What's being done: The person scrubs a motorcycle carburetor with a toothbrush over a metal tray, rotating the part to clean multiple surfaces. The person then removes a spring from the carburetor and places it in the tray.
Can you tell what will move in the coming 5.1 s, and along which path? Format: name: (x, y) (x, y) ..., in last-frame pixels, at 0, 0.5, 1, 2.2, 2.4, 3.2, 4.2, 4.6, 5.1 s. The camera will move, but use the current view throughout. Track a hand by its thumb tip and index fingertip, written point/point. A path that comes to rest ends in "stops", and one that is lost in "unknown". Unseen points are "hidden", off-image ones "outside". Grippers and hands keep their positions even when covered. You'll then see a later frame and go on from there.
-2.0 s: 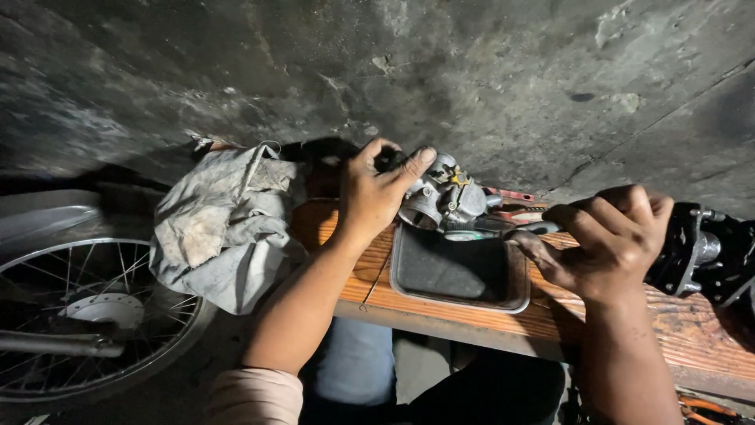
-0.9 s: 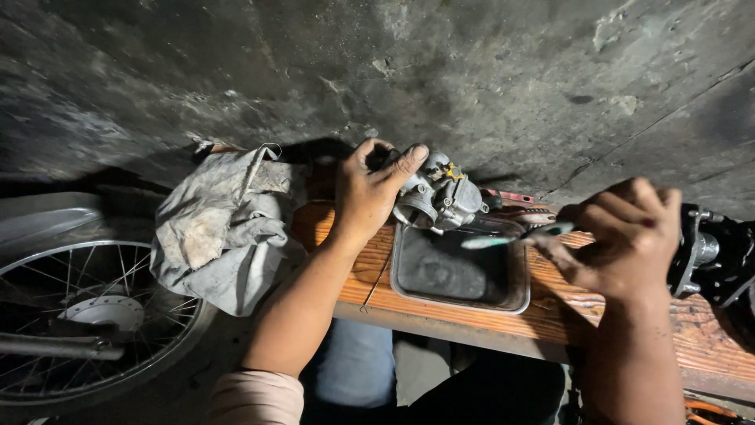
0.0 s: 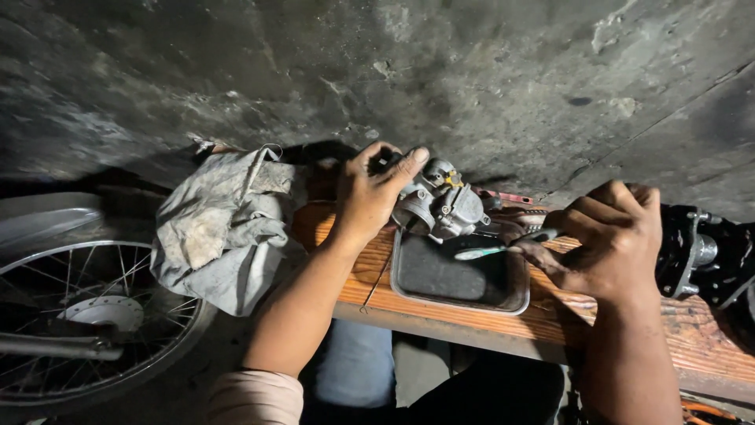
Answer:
metal carburetor: (436, 199) (444, 203) (451, 197) (451, 213) (451, 215) (440, 228) (446, 236) (447, 241) (453, 244)
green and white toothbrush: (510, 244) (495, 258) (498, 234) (541, 219) (549, 216) (515, 246) (481, 244) (479, 249) (525, 234)
left hand: (423, 157)/(411, 173) (429, 166)/(409, 176) (425, 166)/(414, 176) (442, 183)/(423, 183) (445, 190)/(428, 181) (457, 216)/(455, 179) (462, 221)/(485, 189) (465, 226)/(488, 197) (463, 224)/(488, 198)
right hand: (521, 237)/(549, 233) (500, 251)/(534, 240) (521, 235)/(580, 251) (554, 215)/(586, 216) (560, 207)/(601, 219) (519, 240)/(554, 228) (497, 246)/(550, 246) (495, 251)/(539, 242) (550, 230)/(598, 238)

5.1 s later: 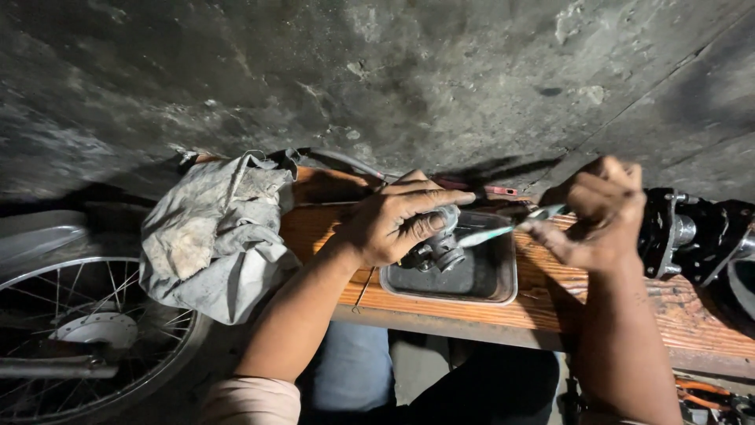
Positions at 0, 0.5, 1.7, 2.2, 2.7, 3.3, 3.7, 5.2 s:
metal carburetor: (438, 242) (437, 246) (434, 246) (433, 253) (434, 247) (422, 236) stops
green and white toothbrush: (511, 228) (511, 228) (479, 255) (504, 236) (497, 242) (505, 233) (503, 232) (513, 228)
left hand: (446, 221)/(470, 194) (448, 230)/(468, 207) (449, 234)/(464, 213) (442, 238)/(459, 224) (438, 236)/(456, 214) (439, 231)/(441, 193) (441, 228)/(441, 193) (447, 229)/(441, 201)
right hand: (534, 223)/(582, 228) (521, 220)/(545, 211) (492, 250)/(523, 233) (509, 230)/(518, 221) (509, 237)/(508, 203) (515, 230)/(545, 220) (516, 225)/(554, 219) (521, 217)/(562, 223)

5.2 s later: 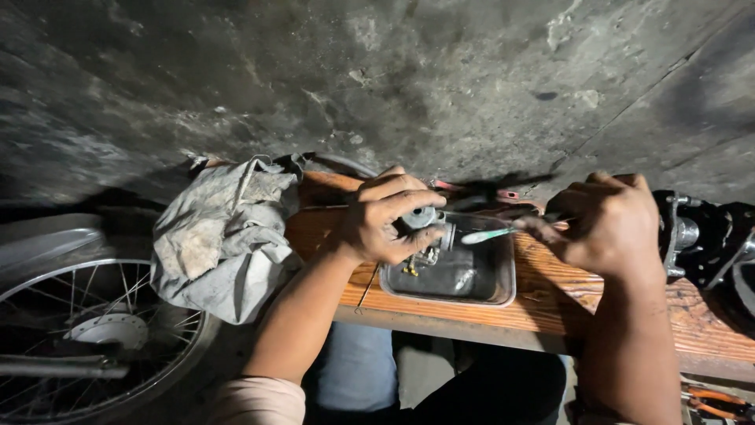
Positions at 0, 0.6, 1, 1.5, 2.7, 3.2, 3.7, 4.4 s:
metal carburetor: (427, 236) (427, 235) (431, 238) (432, 245) (445, 245) (446, 248) (447, 254) (439, 253)
green and white toothbrush: (514, 229) (492, 235) (509, 240) (489, 232) (510, 230) (521, 225) (510, 244) (494, 265)
left hand: (446, 228)/(441, 201) (449, 221)/(445, 183) (447, 225)/(445, 185) (451, 221)/(460, 190) (459, 251)/(459, 177) (450, 257)/(458, 193) (445, 254)/(467, 213) (431, 247)/(452, 214)
right hand: (522, 219)/(563, 224) (501, 229)/(528, 221) (525, 229)/(549, 224) (510, 231)/(550, 229) (519, 220)/(561, 233) (528, 215)/(558, 211) (515, 237)/(540, 230) (504, 263)/(522, 244)

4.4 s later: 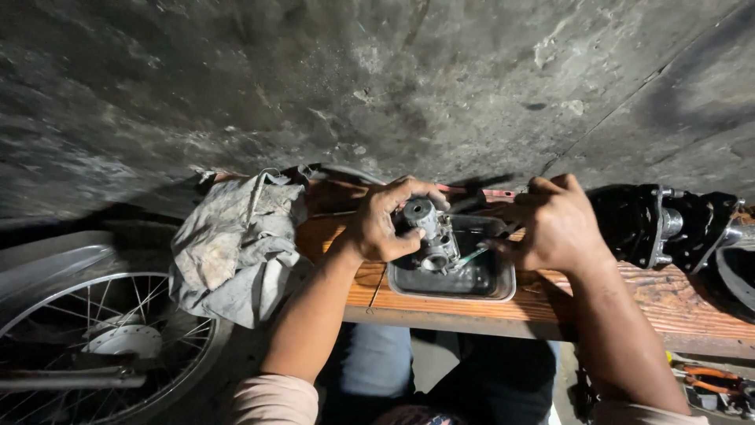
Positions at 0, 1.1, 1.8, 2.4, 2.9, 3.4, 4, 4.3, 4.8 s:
metal carburetor: (432, 237) (425, 234) (427, 227) (427, 223) (423, 214) (420, 207) (417, 202) (422, 207) (420, 210)
green and white toothbrush: (487, 248) (498, 231) (475, 255) (474, 257) (479, 240) (510, 224) (474, 247) (497, 227) (515, 210)
left hand: (425, 232)/(443, 199) (416, 204)/(423, 182) (423, 197)/(425, 170) (411, 198)/(415, 172) (407, 186)/(407, 164) (406, 175)/(402, 157) (398, 167)/(396, 148) (401, 178)/(402, 157) (398, 180)/(404, 158)
right hand: (496, 246)/(513, 226) (510, 233)/(542, 217) (491, 255)/(517, 233) (483, 256)/(514, 240) (489, 234)/(528, 224) (524, 228)/(545, 212) (480, 243)/(508, 226) (513, 228)/(556, 223) (525, 208)/(578, 214)

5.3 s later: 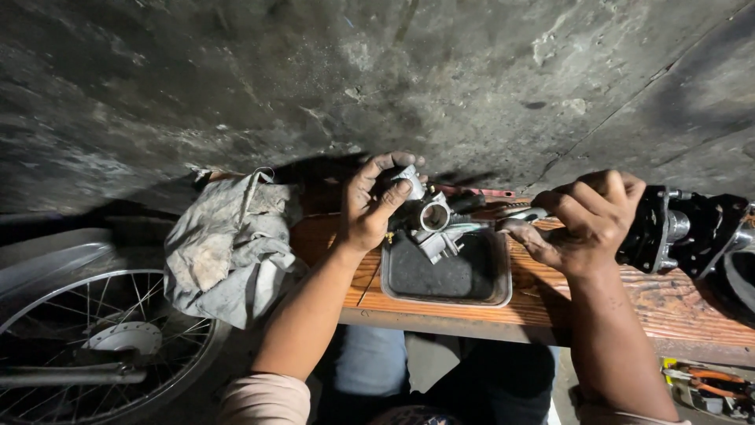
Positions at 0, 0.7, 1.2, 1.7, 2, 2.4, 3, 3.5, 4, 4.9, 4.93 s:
metal carburetor: (426, 216) (423, 218) (427, 231) (422, 229) (422, 232) (425, 234) (425, 247) (422, 239) (442, 242) stops
green and white toothbrush: (495, 222) (488, 233) (491, 218) (521, 214) (498, 224) (517, 214) (485, 225) (521, 206) (486, 235) (471, 264) (470, 262)
left hand: (406, 185)/(412, 162) (407, 185)/(408, 162) (419, 204)/(412, 170) (406, 211)/(399, 178) (417, 216)/(410, 186) (410, 217)/(405, 182) (414, 236)/(413, 175) (418, 226)/(411, 169) (410, 224)/(417, 190) (429, 271)/(461, 198) (430, 273)/(458, 202)
right hand: (515, 226)/(544, 212) (495, 230)/(522, 221) (500, 214)/(512, 218) (524, 201)/(552, 217) (500, 218)/(526, 224) (524, 206)/(569, 226) (491, 220)/(503, 225) (528, 200)/(532, 215) (470, 282)/(460, 225) (466, 282)/(491, 236) (467, 282)/(491, 235)

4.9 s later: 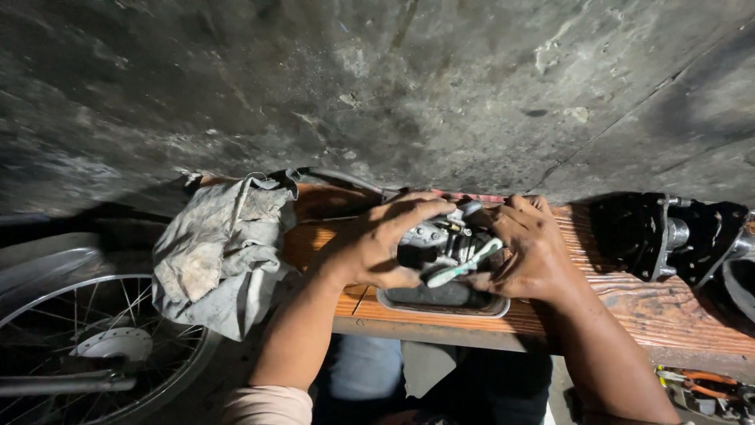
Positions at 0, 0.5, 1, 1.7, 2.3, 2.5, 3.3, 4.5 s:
metal carburetor: (441, 241) (420, 211) (432, 216) (440, 210) (441, 216) (441, 217) (435, 206) (441, 215)
green and white toothbrush: (467, 263) (490, 242) (498, 253) (493, 217) (479, 214) (486, 213) (490, 209) (488, 225)
left hand: (428, 274)/(456, 202) (421, 246)/(404, 190) (430, 246)/(435, 211) (453, 243)/(434, 204) (453, 244)/(446, 201) (450, 246)/(439, 199) (449, 239)/(427, 187) (450, 245)/(440, 198)
right hand: (464, 283)/(489, 235) (499, 233)/(547, 232) (517, 254)/(534, 229) (502, 215)/(526, 215) (494, 213)/(518, 211) (499, 209)/(521, 216) (505, 207)/(532, 212) (506, 218)/(515, 229)

